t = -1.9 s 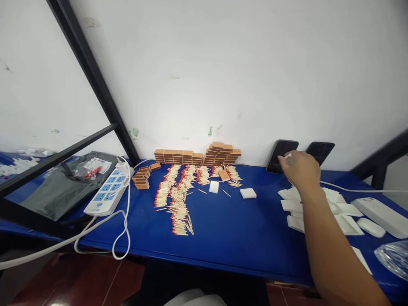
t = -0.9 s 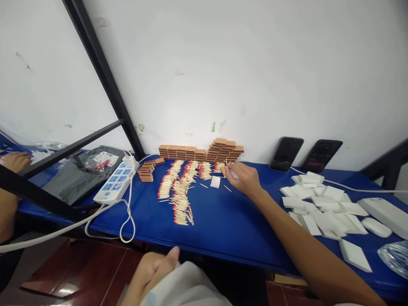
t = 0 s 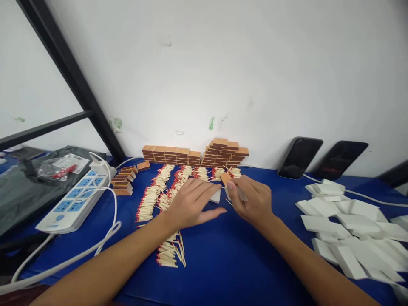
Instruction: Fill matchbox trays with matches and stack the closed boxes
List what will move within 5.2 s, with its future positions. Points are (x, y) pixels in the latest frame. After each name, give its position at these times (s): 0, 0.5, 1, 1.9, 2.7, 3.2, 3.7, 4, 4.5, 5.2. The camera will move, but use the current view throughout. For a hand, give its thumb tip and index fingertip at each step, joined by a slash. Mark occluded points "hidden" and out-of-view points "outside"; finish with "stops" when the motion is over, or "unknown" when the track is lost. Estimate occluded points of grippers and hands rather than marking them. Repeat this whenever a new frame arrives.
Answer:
white matchbox tray: (239, 193) (222, 200) (216, 197) (206, 180) (208, 182) (210, 184) (210, 185) (212, 198) (212, 197) (207, 182)
single matchstick: (229, 202) (229, 202) (229, 202) (229, 202) (229, 202) (227, 197) (226, 184) (214, 193) hidden hidden
left hand: (223, 211)/(223, 188) (217, 211)/(215, 194) (212, 202)/(214, 193) (203, 188)/(203, 177) (205, 189)/(204, 179) (206, 192)/(205, 183) (207, 194)/(207, 185) (211, 202)/(211, 195) (212, 201)/(213, 197) (206, 188)/(204, 179)
right hand: (230, 183)/(228, 188) (218, 194)/(213, 197) (220, 191)/(217, 183) (226, 190)/(225, 189) (235, 193)/(238, 197) (229, 200)/(234, 200) (230, 184)/(234, 187) (219, 192)/(222, 193) (215, 194)/(219, 195) (239, 176)/(246, 178)

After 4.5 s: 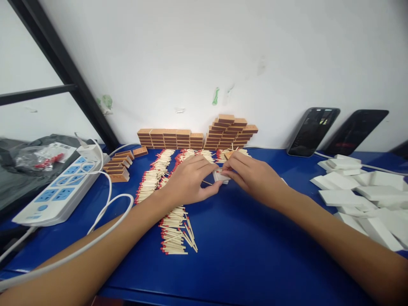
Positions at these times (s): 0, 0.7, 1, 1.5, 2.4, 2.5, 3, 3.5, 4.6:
white matchbox tray: (221, 176) (213, 161) (212, 159) (216, 164) (219, 167) (220, 171) stops
left hand: (221, 180)/(220, 175) (213, 167)/(209, 158) (212, 166)/(208, 158) (215, 172)/(212, 163) (218, 176)/(215, 167) (219, 177)/(216, 169) (222, 182)/(218, 174) stops
right hand: (223, 172)/(226, 174) (248, 155)/(254, 158) (253, 155)/(257, 160) (234, 165)/(242, 163) (244, 167)/(250, 170) (244, 169)/(251, 171) (243, 168)/(248, 172) (243, 169)/(251, 174) (244, 165)/(246, 167)

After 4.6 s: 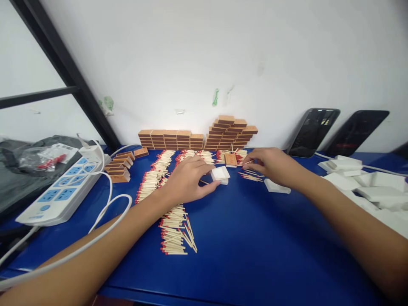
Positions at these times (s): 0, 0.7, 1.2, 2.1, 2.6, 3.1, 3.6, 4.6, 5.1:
white matchbox tray: (221, 173) (220, 176) (220, 176) (220, 179) (220, 177) (219, 180) stops
small bunch of red-tipped matches: (245, 164) (245, 164) (243, 157) (218, 173) (217, 171) (217, 173) stops
left hand: (221, 181)/(217, 174) (222, 184)/(217, 174) (222, 185)/(218, 176) (219, 186)/(221, 177) (225, 187)/(221, 180) (224, 188)/(220, 181) stops
right hand: (244, 164)/(246, 167) (247, 162)/(247, 168) (244, 156)/(245, 160) (221, 172)/(221, 175) (221, 171)/(220, 175) (220, 174)/(220, 178) stops

